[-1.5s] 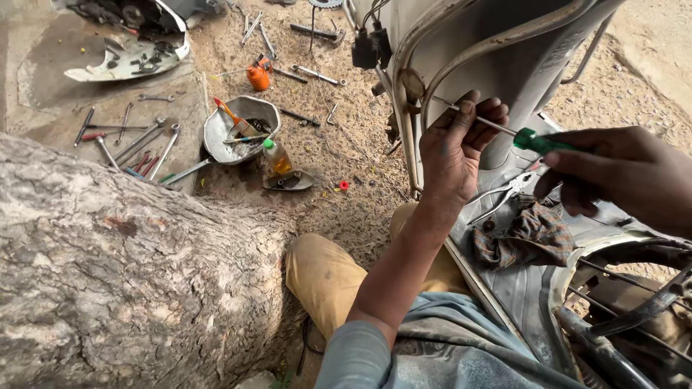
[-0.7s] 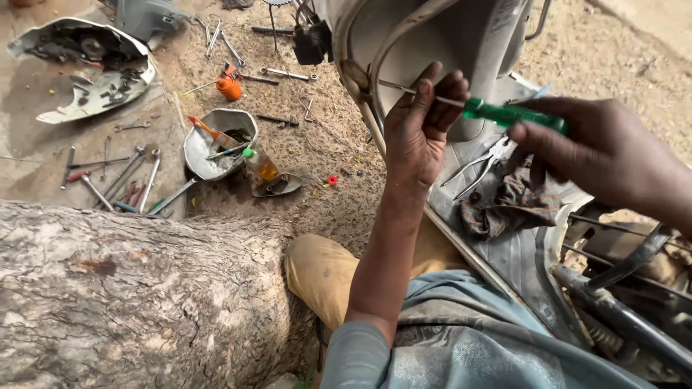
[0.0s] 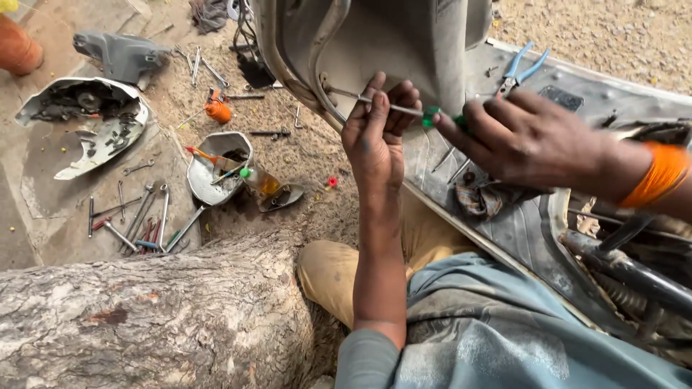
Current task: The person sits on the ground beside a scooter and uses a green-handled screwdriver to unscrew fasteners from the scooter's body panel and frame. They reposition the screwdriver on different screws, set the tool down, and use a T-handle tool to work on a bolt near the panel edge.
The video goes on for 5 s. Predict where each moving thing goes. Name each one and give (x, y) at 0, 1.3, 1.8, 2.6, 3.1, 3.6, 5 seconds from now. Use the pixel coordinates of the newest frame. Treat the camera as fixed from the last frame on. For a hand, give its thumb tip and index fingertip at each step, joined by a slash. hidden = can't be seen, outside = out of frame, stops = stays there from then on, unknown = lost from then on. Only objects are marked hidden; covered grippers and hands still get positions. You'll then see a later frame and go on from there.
green-handled screwdriver: (424, 115) (397, 111) (413, 125) (423, 124) (424, 195) (375, 267) (444, 199)
left hand: (379, 99)/(382, 77) (361, 100)/(371, 81) (368, 100)/(378, 76) (364, 99)/(371, 74) (419, 151)/(427, 146) (369, 231)/(372, 231) (421, 176)/(419, 174)
right hand: (472, 133)/(433, 120) (446, 164)/(432, 125) (458, 177)/(442, 144) (459, 164)/(425, 118) (392, 108)/(402, 99) (328, 96)/(338, 94) (447, 205)/(454, 168)

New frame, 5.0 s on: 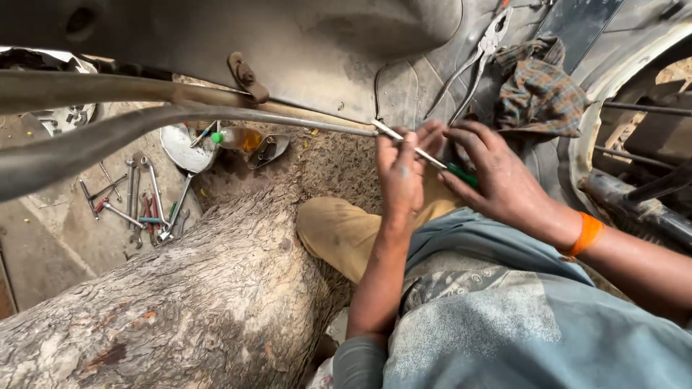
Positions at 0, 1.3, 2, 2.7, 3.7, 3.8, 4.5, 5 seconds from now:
green-handled screwdriver: (441, 165) (381, 132) (383, 133) (378, 97) (383, 79) (382, 67) (404, 79) (426, 85)
small metal screw: hidden (262, 80) (265, 67) hidden (271, 58) (279, 52) (283, 42) (287, 38)
left hand: (411, 134)/(409, 131) (314, 111)/(325, 81) (325, 98)/(342, 56) (309, 68)/(316, 32) (310, 61)/(324, 36) (308, 61)/(323, 36) (321, 52)/(331, 28) (337, 57)/(348, 34)
right hand: (445, 178)/(450, 129) (433, 207)/(428, 153) (418, 204)/(404, 153) (432, 170)/(423, 71) (422, 104)/(444, 128) (411, 102)/(463, 113) (452, 148)/(451, 91) (484, 125)/(477, 83)

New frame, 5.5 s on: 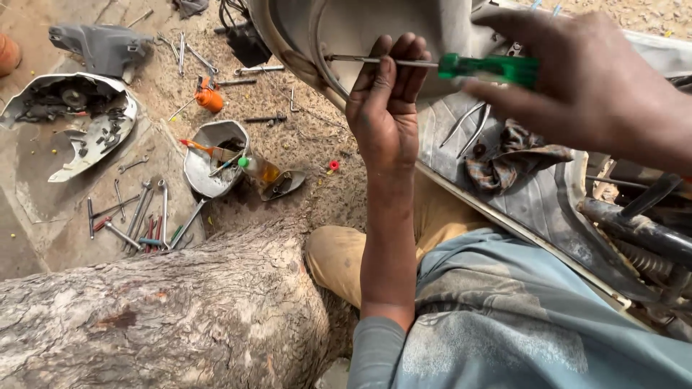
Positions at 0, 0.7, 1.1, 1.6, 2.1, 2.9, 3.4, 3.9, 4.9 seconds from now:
green-handled screwdriver: (439, 66) (438, 198) (385, 256) (381, 252) (379, 255) (384, 254) (345, 221) (258, 148) (274, 106)
dark checkered rag: (512, 155) (512, 155) (512, 155) (512, 155) (511, 136) (516, 164) (492, 178) (506, 167) (506, 167)
left hand: (380, 61)/(387, 42) (418, 170)/(422, 170) (368, 243)/(365, 241) (367, 239)/(365, 234) (365, 244)/(363, 239) (372, 235)/(371, 235) (289, 86)/(234, 73) (283, 88)/(263, 58) (292, 65)/(271, 9)
right hand: (489, 97)/(494, 29) (344, 68)/(338, 47) (392, 42)/(400, 22) (489, 102)/(486, 84) (490, 152)/(488, 106) (505, 142)/(508, 124) (467, 172)/(482, 150) (463, 172)/(469, 152) (471, 180)/(459, 148)

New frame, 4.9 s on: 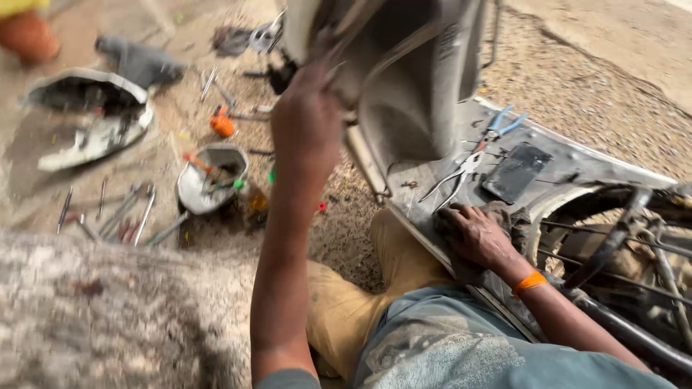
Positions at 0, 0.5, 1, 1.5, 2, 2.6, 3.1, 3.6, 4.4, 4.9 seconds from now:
green-handled screwdriver: (299, 121) (332, 226) (389, 246) (428, 226) (437, 220) (435, 222) (428, 225) (422, 229) (414, 237) (418, 228)
left hand: (324, 93)/(322, 48) (327, 193)/(334, 173) (344, 224)/(335, 216) outside/(332, 379) outside outside/(356, 388) outside/(357, 379) (351, 196)/(357, 183) (286, 34)/(271, 15) (315, 130)/(327, 116)
right hand: (449, 240)/(443, 209) (442, 224)/(458, 222) (391, 259)/(391, 253) (440, 240)/(435, 224) (444, 232)/(442, 221) (443, 233)/(437, 220) (436, 236)/(431, 223) (431, 240)/(426, 227) (420, 246)/(417, 231) (422, 238)/(420, 225)

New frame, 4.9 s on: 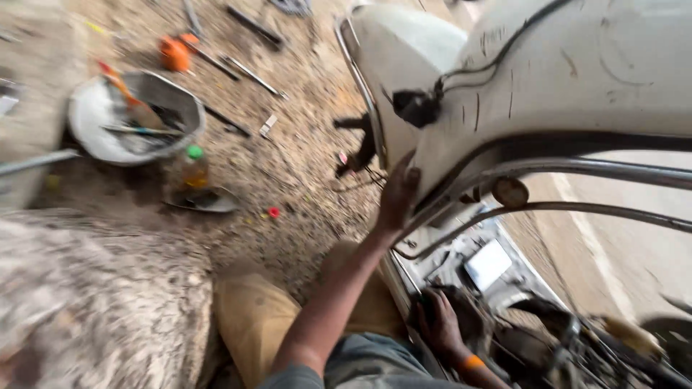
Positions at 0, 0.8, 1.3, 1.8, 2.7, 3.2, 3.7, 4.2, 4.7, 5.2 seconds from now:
green-handled screwdriver: (418, 294) (416, 307) (419, 299) (419, 303) (406, 298) (406, 292) (426, 302) (535, 259) (537, 257) (528, 252)
left hand: (415, 171)/(415, 151) (506, 61)/(505, 34) (422, 218)/(410, 182) (458, 211)/(430, 169) (682, 128)/outside outside unknown
right hand: (420, 306)/(423, 292) (415, 317)/(417, 302) (419, 310)/(423, 296) (417, 310)/(419, 296) (405, 309)/(408, 296) (405, 304)/(409, 291) (427, 307)/(433, 290) (533, 287)/(543, 260) (541, 285)/(550, 258) (548, 281)/(532, 257)

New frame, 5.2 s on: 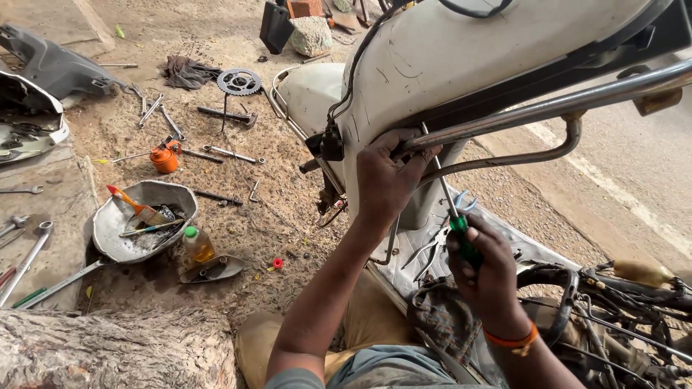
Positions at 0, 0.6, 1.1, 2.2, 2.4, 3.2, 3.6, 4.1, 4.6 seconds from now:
green-handled screwdriver: (453, 212) (456, 210) (463, 210) (470, 214) (485, 217) (502, 209) (502, 215) (523, 216) (510, 212)
left hand: (438, 150)/(425, 139) (430, 41)/(410, 3) (416, 86)/(392, 62) (462, 169)/(449, 162) (470, 209)/(465, 201) (524, 225)/(516, 191) (519, 229)/(508, 196) (535, 231)/(518, 193) (494, 212)/(482, 176)
right hand: (475, 231)/(460, 215) (470, 220)/(449, 221) (495, 220)/(471, 210) (491, 244)/(482, 220) (506, 252)/(520, 230) (510, 262)/(522, 244) (517, 271)/(541, 257) (526, 275)/(555, 259) (541, 249)/(558, 227)

